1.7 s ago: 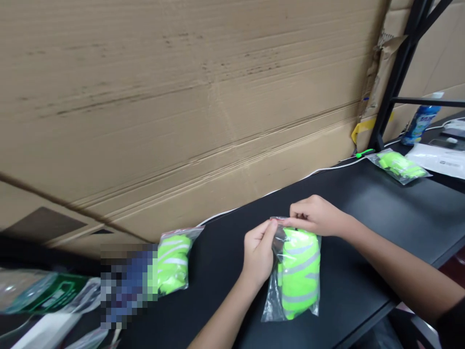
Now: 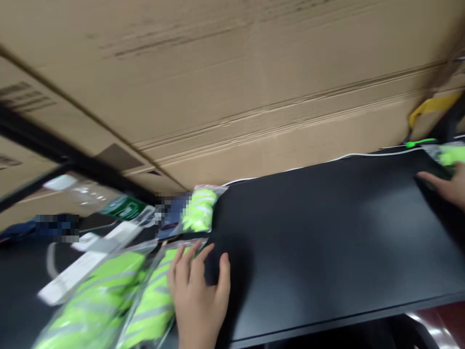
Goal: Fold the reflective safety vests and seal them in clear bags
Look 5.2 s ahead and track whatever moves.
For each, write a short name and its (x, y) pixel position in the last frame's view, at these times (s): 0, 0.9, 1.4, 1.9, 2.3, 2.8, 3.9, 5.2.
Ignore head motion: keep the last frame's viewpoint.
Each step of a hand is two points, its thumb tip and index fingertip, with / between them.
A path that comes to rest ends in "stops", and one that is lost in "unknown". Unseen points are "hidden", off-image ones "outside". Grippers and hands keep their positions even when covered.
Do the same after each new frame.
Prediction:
sealed clear bag with folded neon vest: (154, 299) (168, 283) stops
neon reflective strap vest: (452, 155) (318, 201) (316, 202) (345, 220) (330, 228) (326, 245) (329, 253) (355, 283)
clear zip bag: (447, 155) (315, 208) (316, 206) (346, 223) (331, 237) (328, 257) (327, 269) (346, 289)
left hand: (220, 256)/(215, 245) (308, 215)/(306, 227) (326, 224)/(316, 237) (316, 230)/(313, 223) (315, 236)/(308, 216) (313, 246)/(304, 220) (321, 264)/(314, 238) (320, 292)/(321, 265)
right hand: (417, 170)/(432, 175) (347, 203)/(343, 203) (324, 239)/(334, 245) (366, 196)/(379, 207) (365, 210)/(368, 209) (352, 229)/(332, 225) (332, 264)/(329, 203) (385, 302)/(402, 274)

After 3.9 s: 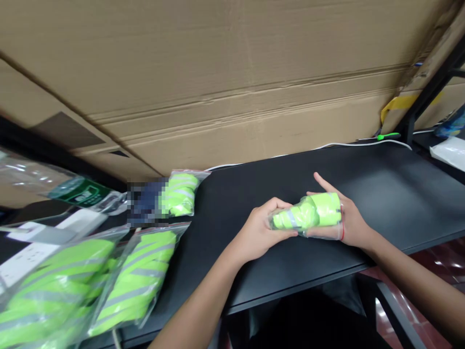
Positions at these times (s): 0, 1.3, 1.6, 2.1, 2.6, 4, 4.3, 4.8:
neon reflective strap vest: (308, 213) (329, 237) (323, 228) (323, 248) (329, 263) (324, 199) (326, 199) (327, 193)
clear zip bag: (307, 216) (322, 244) (315, 235) (314, 257) (325, 273) (305, 210) (306, 197) (240, 183)
left hand: (301, 234)/(295, 214) (300, 251)/(302, 229) (300, 243)/(297, 222) unknown
right hand: (310, 235)/(310, 183) (350, 253)/(363, 226) (331, 233)/(350, 210) (357, 238)/(368, 230) (359, 252)/(374, 220) (325, 212)/(324, 203) (329, 208)/(324, 198) (324, 200)/(324, 194)

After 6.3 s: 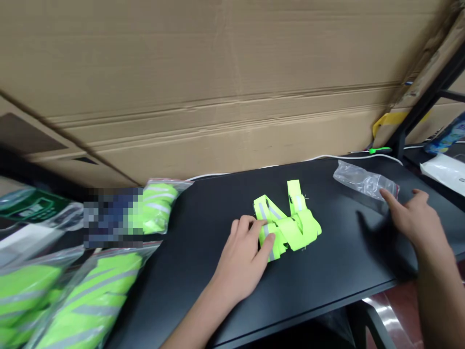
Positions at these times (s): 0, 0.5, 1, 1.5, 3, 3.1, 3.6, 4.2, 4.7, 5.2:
neon reflective strap vest: (289, 225) (290, 232) (286, 259) (294, 251) (278, 253) (278, 253) (274, 256) (275, 252) (270, 253) (275, 260)
clear zip bag: (367, 182) (331, 177) (331, 177) (334, 177) (366, 178) stops
left hand: (271, 232)/(271, 225) (276, 250)/(279, 241) (276, 317)/(273, 293) (300, 300)/(302, 267) (331, 296)/(313, 258) (331, 297)/(313, 258) (330, 299)/(314, 259) (328, 298)/(313, 259) (301, 299)/(295, 256) (258, 287)/(252, 267)
right hand: (382, 190)/(416, 191) (304, 249)/(297, 220) (299, 338)/(298, 269) (331, 192)/(335, 175) (292, 201)/(306, 207) (293, 200)/(305, 204) (287, 212)/(301, 211) (287, 201)/(303, 201) (309, 258)/(303, 245) (294, 284)/(294, 263)

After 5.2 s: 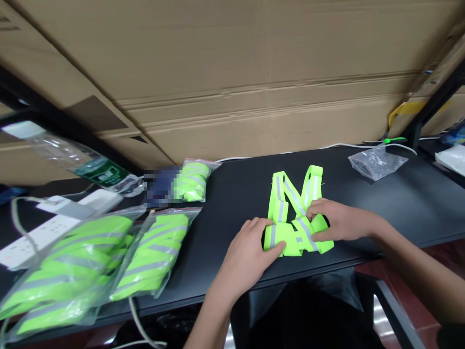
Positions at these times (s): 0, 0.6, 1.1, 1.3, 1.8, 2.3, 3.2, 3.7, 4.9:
neon reflective strap vest: (296, 221) (300, 223) (305, 225) (301, 217) (296, 215) (303, 216) (308, 221) (299, 222) (301, 227)
left hand: (283, 241)/(275, 229) (296, 263)/(289, 265) (294, 254)/(291, 229) (292, 249)/(289, 233) (303, 264)/(297, 250) (293, 257)/(295, 225) (276, 256)/(265, 235) (251, 273)/(251, 249) (308, 164)/(308, 163)
right hand: (313, 240)/(312, 227) (319, 258)/(321, 247) (319, 242)/(310, 219) (316, 240)/(317, 235) (313, 255)/(309, 244) (320, 257)/(316, 229) (375, 214)/(380, 207) (368, 211)/(375, 188) (311, 156)/(313, 160)

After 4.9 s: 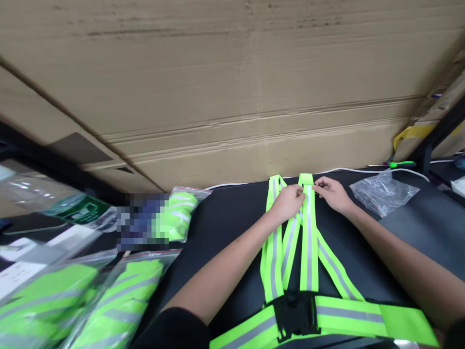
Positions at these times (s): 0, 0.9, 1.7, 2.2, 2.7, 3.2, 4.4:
neon reflective strap vest: (299, 276) (298, 262) (299, 264) stops
left hand: (307, 195)/(307, 194) (303, 187)/(299, 190) (310, 191)/(300, 193) (310, 192)/(300, 194) (308, 191)/(300, 191) (312, 194)/(304, 194) (310, 192)/(303, 194)
right hand: (311, 186)/(314, 188) (306, 193)/(303, 192) (306, 196)/(311, 204) (305, 196)/(311, 204) (303, 197)/(306, 203) (317, 186)/(313, 191) (308, 197)/(309, 204)

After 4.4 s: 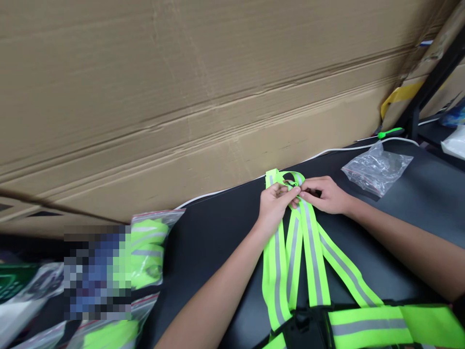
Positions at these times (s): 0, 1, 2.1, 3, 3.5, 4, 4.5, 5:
neon reflective strap vest: (305, 277) (304, 274) (306, 278) (300, 266) (295, 260) (295, 258) (307, 273) (301, 269)
left hand: (301, 188)/(294, 190) (294, 180)/(286, 186) (302, 185)/(285, 191) (301, 171)/(292, 166) (300, 170)/(290, 161) (299, 173)/(293, 169) (314, 212)/(314, 216) outside/(348, 295)
right hand: (301, 194)/(303, 200) (313, 200)/(316, 203) (301, 210)/(310, 213) (309, 193)/(309, 197) (296, 185)/(300, 168) (299, 190)/(300, 175) (306, 205)/(308, 206) (291, 221)/(285, 192)

